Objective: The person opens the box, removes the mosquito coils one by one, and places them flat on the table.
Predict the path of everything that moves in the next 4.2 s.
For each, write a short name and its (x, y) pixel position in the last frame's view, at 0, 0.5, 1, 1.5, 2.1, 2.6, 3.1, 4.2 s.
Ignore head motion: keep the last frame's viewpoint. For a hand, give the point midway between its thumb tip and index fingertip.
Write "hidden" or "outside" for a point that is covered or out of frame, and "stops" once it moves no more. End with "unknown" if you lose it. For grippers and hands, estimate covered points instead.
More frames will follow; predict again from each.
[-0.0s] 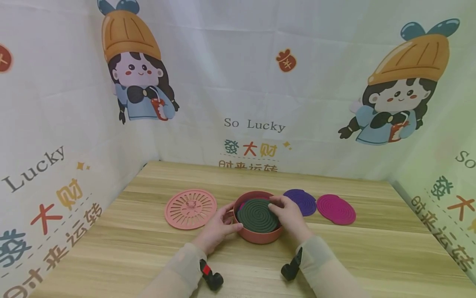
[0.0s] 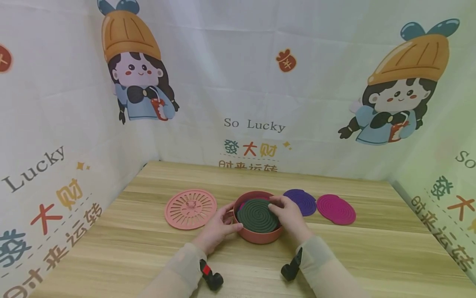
dark green mosquito coil: (258, 215) (258, 214) (258, 214) (258, 214) (259, 214) (260, 213) (266, 209) (337, 202)
right hand: (262, 198) (261, 196) (262, 195) (261, 197) (262, 197) (264, 197) (273, 195) (338, 198)

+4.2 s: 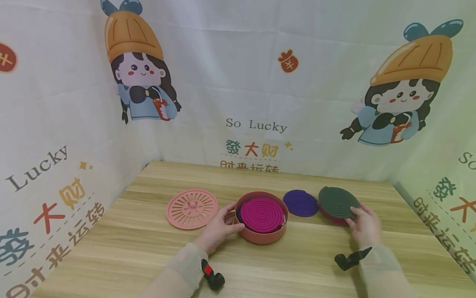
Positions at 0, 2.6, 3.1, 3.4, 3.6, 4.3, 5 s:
dark green mosquito coil: (339, 203) hidden (377, 216) stops

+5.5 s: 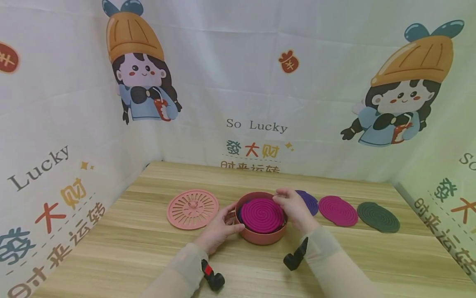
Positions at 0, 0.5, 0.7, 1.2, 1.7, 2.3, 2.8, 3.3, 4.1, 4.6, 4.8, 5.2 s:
magenta mosquito coil: (263, 215) (262, 216) (261, 216) (260, 217) (259, 217) (259, 214) (258, 214) (258, 214) (259, 213) (261, 211) (265, 209) (284, 208)

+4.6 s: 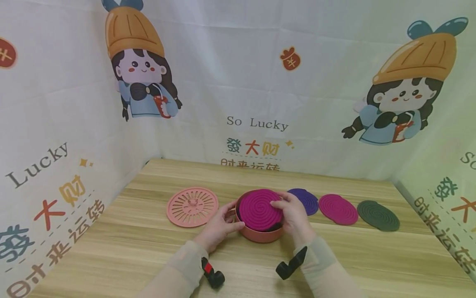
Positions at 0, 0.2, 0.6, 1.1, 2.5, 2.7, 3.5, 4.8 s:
magenta mosquito coil: (261, 209) (265, 208) (285, 207) (309, 214) (309, 232) stops
right hand: (265, 194) (270, 192) (288, 192) (310, 200) (311, 216) (311, 217) (315, 215) (270, 191)

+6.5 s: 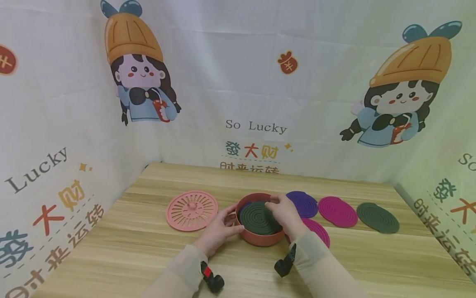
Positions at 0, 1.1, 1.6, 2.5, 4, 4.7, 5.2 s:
dark green mosquito coil: (260, 218) (259, 216) (259, 215) (257, 214) (257, 213) (265, 208) (283, 207)
right hand: (261, 196) (262, 195) (262, 197) (260, 198) (260, 199) (271, 195) (288, 197)

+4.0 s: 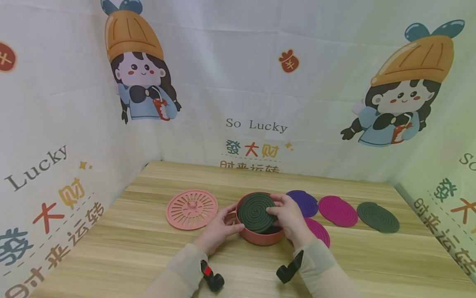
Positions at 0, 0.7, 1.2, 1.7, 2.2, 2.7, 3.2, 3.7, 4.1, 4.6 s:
dark green mosquito coil: (257, 212) (265, 207) (283, 206) (308, 211) (330, 217) (346, 226) (354, 237) (355, 241) (356, 246) (356, 248)
right hand: (260, 198) (271, 194) (288, 196) (312, 202) (332, 211) (347, 219) (352, 226) (353, 229) stops

